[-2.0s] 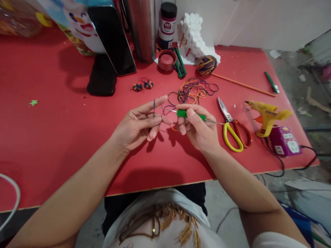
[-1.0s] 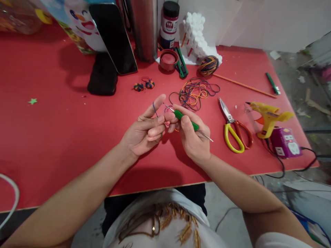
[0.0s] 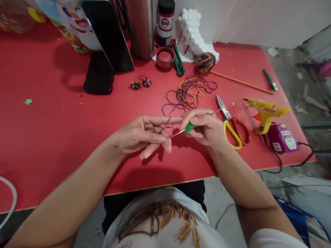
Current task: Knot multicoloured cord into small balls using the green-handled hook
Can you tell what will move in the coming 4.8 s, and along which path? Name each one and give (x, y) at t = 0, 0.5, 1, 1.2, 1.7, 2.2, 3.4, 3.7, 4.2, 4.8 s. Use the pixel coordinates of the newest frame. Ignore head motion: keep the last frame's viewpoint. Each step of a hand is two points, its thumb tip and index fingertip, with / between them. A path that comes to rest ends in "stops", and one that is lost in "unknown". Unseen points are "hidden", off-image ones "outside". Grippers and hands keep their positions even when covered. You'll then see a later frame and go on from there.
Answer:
green-handled crochet hook: (194, 124) (195, 125) (190, 117) (189, 116) (194, 117) (198, 126) (185, 136) (183, 136) (186, 137) (186, 130)
multicoloured cord: (168, 129) (169, 130) (163, 116) (162, 115) (166, 125) (169, 132) (164, 113) (164, 112) (165, 114) (165, 115)
left hand: (167, 139)/(184, 122) (170, 140)/(185, 122) (165, 126)/(175, 102) (164, 124)/(172, 103) (169, 134)/(182, 120) (171, 143)/(182, 127) (165, 120)/(169, 95) (166, 119)/(168, 94) (166, 121)/(171, 99) (168, 123)/(173, 105)
right hand: (189, 119)/(181, 126) (191, 120)/(183, 127) (185, 107)/(176, 111) (185, 107)/(176, 110) (188, 108)/(181, 119) (185, 122)/(182, 133) (176, 132)/(170, 121) (175, 130)/(168, 119) (176, 132)/(169, 122) (178, 124)/(170, 122)

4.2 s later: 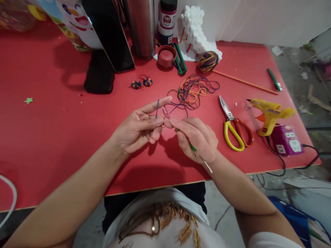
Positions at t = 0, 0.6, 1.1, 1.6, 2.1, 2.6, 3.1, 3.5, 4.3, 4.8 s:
green-handled crochet hook: (187, 139) (187, 131) (180, 137) (191, 127) (201, 122) (191, 117) (191, 115) (191, 119) (184, 130) (190, 127)
multicoloured cord: (165, 115) (166, 116) (164, 115) (165, 120) (165, 123) (166, 117) (165, 115) (165, 116) (165, 113) (163, 114)
left hand: (167, 122)/(172, 99) (169, 124)/(174, 105) (167, 120)/(170, 102) (165, 126)/(174, 112) (162, 132)/(177, 117) (167, 125)/(176, 110) (161, 121)/(170, 102) (161, 121)/(173, 102) (164, 118)/(166, 92) (159, 113)/(166, 94)
right hand: (177, 133)/(170, 124) (179, 125)/(170, 123) (173, 126)/(168, 118) (184, 120)/(171, 122) (193, 110)/(183, 120) (192, 107)/(179, 112) (189, 106)/(178, 107) (184, 112)/(176, 111) (178, 128)/(169, 111) (183, 126)/(172, 110)

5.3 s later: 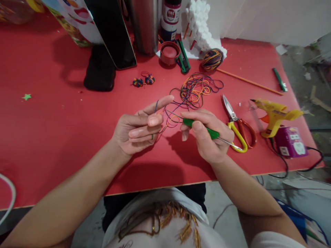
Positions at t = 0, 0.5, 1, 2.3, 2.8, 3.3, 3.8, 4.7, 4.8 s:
green-handled crochet hook: (201, 129) (204, 129) (209, 128) (203, 125) (199, 118) (199, 116) (198, 116) (196, 117) (196, 117)
left hand: (159, 112)/(170, 94) (153, 108)/(170, 99) (151, 129)/(176, 114) (163, 132)/(182, 116) (164, 125)/(177, 107) (166, 122)/(174, 111) (167, 121)/(177, 104) (169, 119)/(176, 106) (169, 119)/(177, 106)
right hand: (193, 124)/(181, 115) (197, 128)/(185, 118) (204, 126)/(191, 121) (199, 121)/(185, 119) (197, 111)/(184, 109) (197, 109)/(184, 107) (196, 109)/(184, 108) (192, 111)/(184, 105) (191, 114)/(183, 108)

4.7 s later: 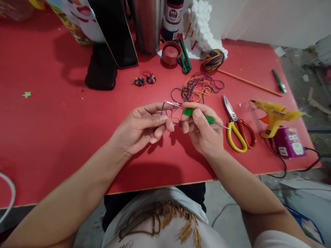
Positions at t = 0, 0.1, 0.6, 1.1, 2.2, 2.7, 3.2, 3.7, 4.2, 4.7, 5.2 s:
green-handled crochet hook: (199, 116) (198, 117) (200, 125) (207, 123) (194, 134) (190, 133) (208, 127) (203, 122) (201, 120) stops
multicoloured cord: (170, 112) (169, 114) (171, 117) (172, 123) (170, 114) (169, 112) (171, 120) (173, 122) (171, 120) stops
left hand: (171, 118)/(179, 106) (172, 118)/(180, 106) (172, 121)/(181, 107) (174, 126)/(186, 113) (173, 122)/(179, 102) (172, 117)/(175, 98) (168, 125)/(181, 113) (171, 128)/(182, 115) (167, 123)/(176, 109) (169, 124)/(172, 116) (169, 125)/(173, 116)
right hand: (194, 111)/(186, 105) (193, 114)/(185, 108) (188, 129)/(184, 120) (198, 121)/(190, 121) (183, 133)/(175, 121) (181, 130)/(175, 115) (194, 122)/(187, 121) (197, 115)/(187, 119) (194, 114)/(185, 116) (191, 117)/(183, 120) (192, 115)/(184, 117)

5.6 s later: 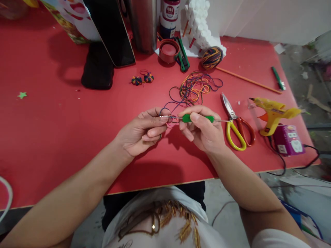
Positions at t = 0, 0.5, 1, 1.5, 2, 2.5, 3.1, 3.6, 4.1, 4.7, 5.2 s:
green-handled crochet hook: (198, 119) (198, 118) (198, 118) (198, 118) (199, 116) (199, 117) (197, 129) (199, 130) (195, 128) (194, 130) (193, 127)
multicoloured cord: (170, 118) (170, 117) (171, 115) (170, 114) (168, 111) (168, 111) (168, 110) (168, 111) (170, 112) (170, 109) (172, 111)
left hand: (170, 122)/(169, 116) (167, 122)/(170, 113) (169, 122)/(172, 113) (171, 119)/(172, 107) (169, 118)/(167, 100) (165, 115)/(163, 99) (163, 118)/(165, 98) (165, 119)/(170, 96) (168, 119)/(167, 102) (168, 119)/(169, 100) (167, 119)/(167, 108)
right hand: (190, 113)/(183, 115) (191, 112)/(183, 114) (191, 112)/(183, 114) (191, 111)/(183, 114) (194, 108)/(183, 109) (193, 108)/(183, 108) (190, 129)/(180, 112) (191, 127)/(180, 115) (188, 123)/(179, 112) (187, 130)/(177, 109) (186, 126)/(176, 109)

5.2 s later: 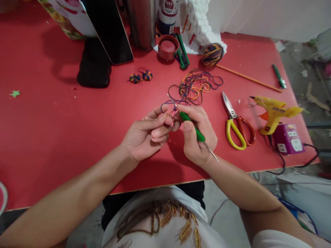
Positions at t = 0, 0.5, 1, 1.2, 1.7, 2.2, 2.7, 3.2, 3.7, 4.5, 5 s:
green-handled crochet hook: (192, 127) (191, 127) (191, 125) (190, 123) (191, 126) (189, 127) (194, 122) (192, 125) (189, 132) (187, 131) (186, 131)
multicoloured cord: (171, 110) (170, 111) (171, 111) (170, 113) (169, 115) (168, 116) (167, 115) (168, 116) (166, 118) stops
left hand: (166, 118)/(166, 107) (169, 121)/(163, 113) (171, 125)/(166, 117) (170, 122)/(167, 114) (173, 123)/(168, 117) (174, 122)/(171, 116) (146, 93)/(149, 89) (173, 117)/(169, 118) (167, 114)/(160, 116) (169, 118)/(167, 120) (167, 122)/(166, 114)
right hand: (186, 125)/(175, 108) (185, 125)/(174, 107) (183, 121)/(172, 107) (184, 119)/(173, 107) (183, 121)/(172, 111) (181, 121)/(171, 111) (186, 117)/(177, 106) (184, 120)/(173, 111) (178, 126)/(168, 115) (176, 126)/(167, 116) (175, 126)/(167, 115)

